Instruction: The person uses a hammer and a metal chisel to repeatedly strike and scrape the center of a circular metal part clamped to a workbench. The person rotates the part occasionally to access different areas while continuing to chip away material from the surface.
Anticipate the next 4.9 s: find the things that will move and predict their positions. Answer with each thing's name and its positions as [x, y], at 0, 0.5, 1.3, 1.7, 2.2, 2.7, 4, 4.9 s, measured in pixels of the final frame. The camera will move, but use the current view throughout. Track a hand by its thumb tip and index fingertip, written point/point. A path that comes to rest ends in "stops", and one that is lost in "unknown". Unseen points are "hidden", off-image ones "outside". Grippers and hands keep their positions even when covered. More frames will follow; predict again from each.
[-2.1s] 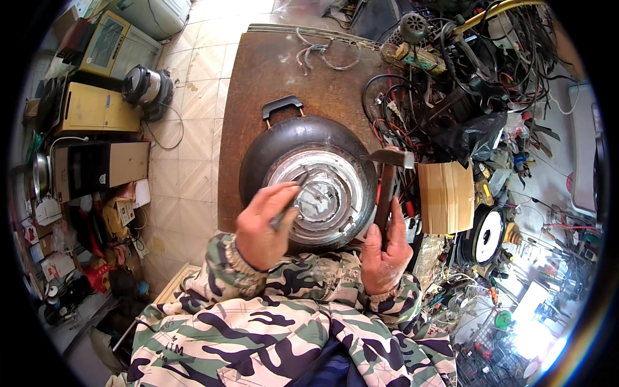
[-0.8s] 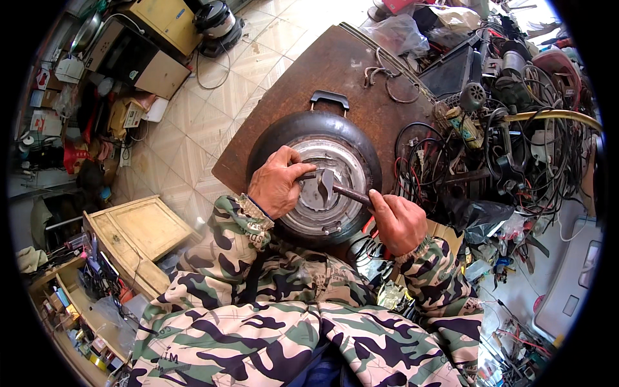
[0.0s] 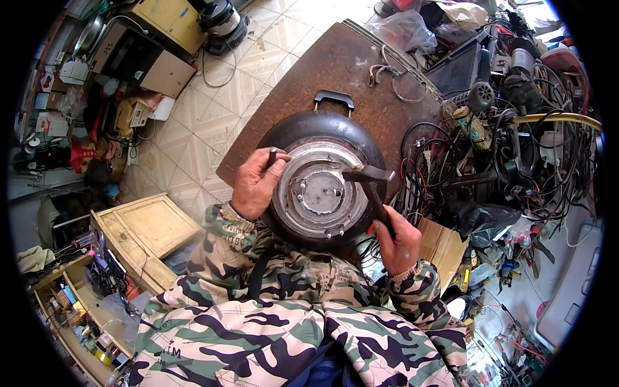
hammer with dark wooden handle: [373, 194] [370, 196] [355, 169] [352, 169] [403, 198] [380, 205] [312, 219] [321, 231]
metal chisel: [273, 157] [303, 198] [320, 183] [320, 181] [233, 189] [275, 192] [288, 147] [299, 143]
left hand: [282, 162]/[286, 156] [307, 205]/[311, 188] [316, 212]/[326, 194] [314, 211]/[323, 193] [231, 196]/[225, 182] [278, 196]/[273, 184] [299, 173]/[292, 148] [302, 168]/[290, 141]
right hand: [377, 223]/[381, 206] [370, 226]/[377, 208] [368, 208]/[372, 172] [366, 209]/[366, 173] [391, 232]/[398, 210] [372, 242]/[381, 222] [288, 239]/[294, 233] [287, 241]/[298, 237]

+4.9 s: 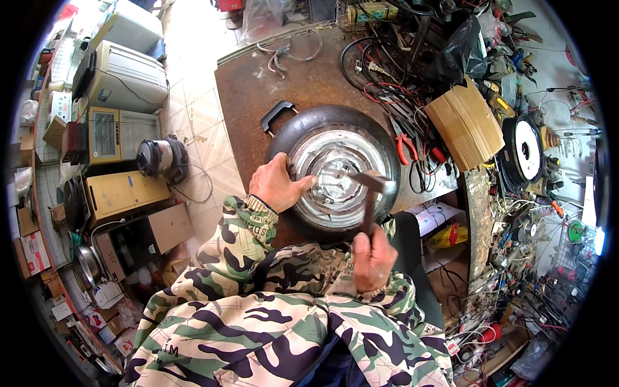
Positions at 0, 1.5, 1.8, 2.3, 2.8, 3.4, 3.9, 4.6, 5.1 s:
hammer with dark wooden handle: [370, 201] [395, 206] [404, 205] [407, 190] [416, 163] [418, 162] [409, 169] [403, 151] [399, 168]
metal chisel: [289, 168] [298, 181] [301, 204] [295, 173] [307, 180] [304, 186] [333, 219] [373, 210] [271, 197]
left hand: [311, 180]/[283, 174] [309, 186]/[315, 168] [313, 203]/[320, 199] [332, 180]/[310, 173] [338, 181]/[320, 175] [325, 190]/[314, 181] [342, 225]/[335, 209] [372, 207]/[371, 188] [277, 184]/[271, 183]
right hand: [357, 234]/[362, 224] [382, 232]/[393, 223] [391, 230]/[401, 221] [400, 216]/[408, 205] [416, 193]/[420, 181] [420, 192]/[424, 177] [419, 196]/[419, 180] [413, 182]/[412, 166] [407, 197]/[411, 175]

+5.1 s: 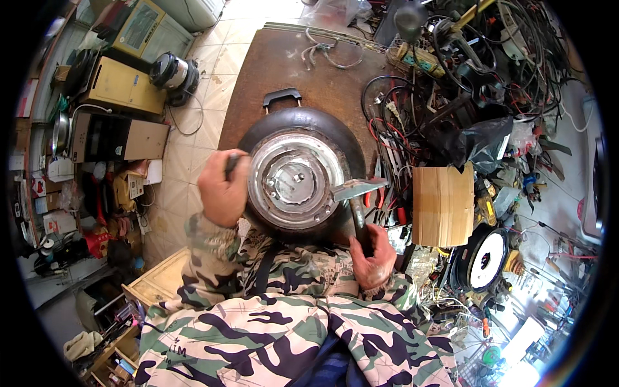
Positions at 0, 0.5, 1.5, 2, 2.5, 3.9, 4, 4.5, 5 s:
hammer with dark wooden handle: [358, 208] [354, 203] [339, 202] [330, 196] [331, 201] [319, 214] [315, 220] [321, 220] [319, 225]
metal chisel: [232, 164] [261, 164] [312, 163] [312, 160] [314, 164] [305, 162] [306, 160] [313, 159] [314, 161]
left hand: [243, 157]/[240, 153] [297, 167]/[288, 128] [301, 171]/[316, 165] [300, 169]/[314, 162] [302, 169]/[319, 164] [297, 168]/[316, 162] [299, 168]/[316, 161] [304, 168]/[320, 160] [307, 171]/[322, 162]
right hand: [350, 236]/[365, 220] [341, 239]/[360, 218] [320, 237]/[345, 217] [310, 233]/[332, 212] [312, 235]/[335, 215] [295, 246]/[315, 232] [288, 245]/[310, 234] [286, 241]/[312, 235] [285, 244]/[312, 241]

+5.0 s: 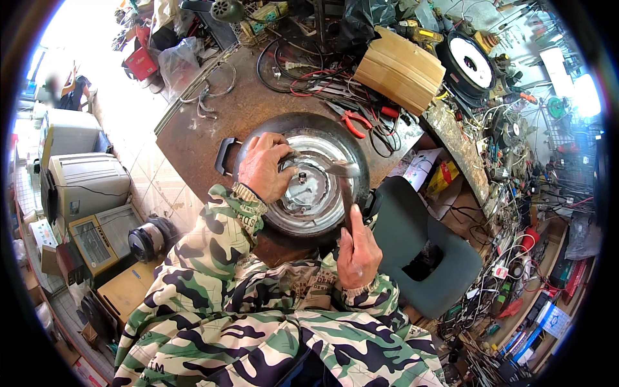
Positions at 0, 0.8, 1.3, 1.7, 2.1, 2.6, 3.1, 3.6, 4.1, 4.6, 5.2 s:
hammer with dark wooden handle: [346, 190] [351, 195] [356, 201] [357, 204] [352, 210] [344, 216] [344, 226] [336, 221] [351, 216] [353, 213] [367, 190]
metal chisel: [288, 160] [291, 159] [292, 158] [295, 156] [292, 155] [293, 153] [295, 153] [293, 153] [292, 156] [295, 155] [301, 157]
left hand: [293, 171]/[293, 154] [298, 172]/[299, 153] [297, 170]/[298, 152] [299, 169]/[300, 151] [296, 169]/[297, 152] [298, 167]/[299, 150] [301, 168]/[302, 149] [300, 168]/[301, 151] [300, 170]/[301, 152] [302, 169]/[302, 152] [305, 168]/[304, 150]
right hand: [345, 230]/[356, 204] [348, 234]/[361, 211] [349, 238]/[364, 215] [349, 241]/[365, 218] [344, 247]/[358, 225] [343, 253]/[355, 232] [343, 254]/[351, 241] [341, 248]/[346, 235] [349, 244]/[358, 228] [356, 244]/[364, 226] [366, 224]/[376, 201]

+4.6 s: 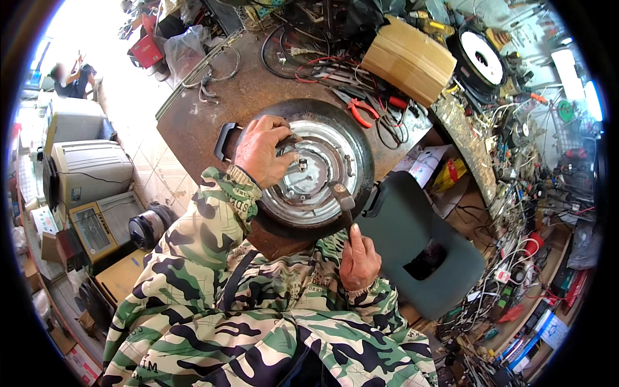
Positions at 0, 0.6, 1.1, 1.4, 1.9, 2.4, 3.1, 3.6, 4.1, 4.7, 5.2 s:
hammer with dark wooden handle: [346, 210] [363, 186] [348, 168] [347, 165] [336, 205] [341, 197] [336, 178] [334, 180] [333, 187] [335, 181] [333, 181]
metal chisel: [287, 143] [293, 146] [294, 145] [293, 148] [286, 148] [282, 150] stops
left hand: [294, 159]/[295, 140] [297, 158]/[296, 139] [296, 159]/[297, 138] [293, 160]/[296, 141] [288, 161]/[291, 142] [284, 162]/[288, 142] stops
right hand: [347, 244]/[357, 226] [360, 223]/[371, 199] [355, 207]/[359, 180] [356, 204]/[354, 176] [374, 211]/[349, 204] [385, 193]/[353, 195] [379, 171]/[348, 175] stops

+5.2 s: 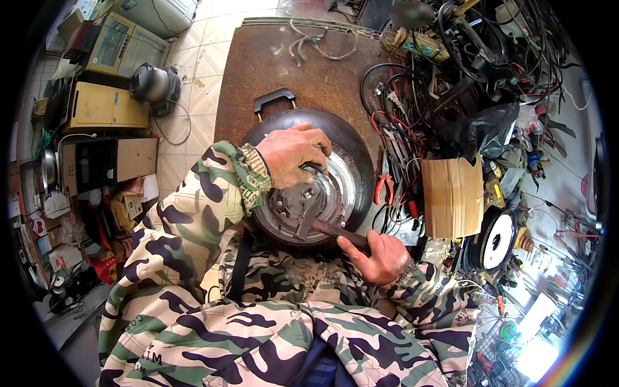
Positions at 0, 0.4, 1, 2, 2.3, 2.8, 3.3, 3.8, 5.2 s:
hammer with dark wooden handle: [327, 227] [334, 226] [332, 225] [329, 227] [329, 221] [403, 189] [355, 106] [382, 121] [330, 184]
metal chisel: [311, 169] [311, 169] [310, 168] [310, 169] [308, 169] [217, 150] [241, 220] [230, 162] [202, 139]
black electric wok with circular silver base: [307, 178] [307, 178] [307, 178] [307, 178] [307, 178] [307, 178] [299, 172] [307, 161] [306, 160]
left hand: [304, 180]/[321, 171] [305, 178]/[322, 167] [302, 177]/[319, 165] [304, 180]/[321, 167] [302, 180]/[319, 167] [236, 143]/[232, 141] [251, 216]/[241, 207] [252, 158]/[228, 150] [285, 182]/[244, 159]
right hand: [359, 250]/[338, 236] [365, 249]/[344, 233] [365, 247]/[345, 234] [368, 242]/[344, 230] [367, 241]/[343, 227] [388, 221]/[396, 208] [352, 133]/[354, 127] [368, 148]/[374, 145] [367, 232]/[353, 195]

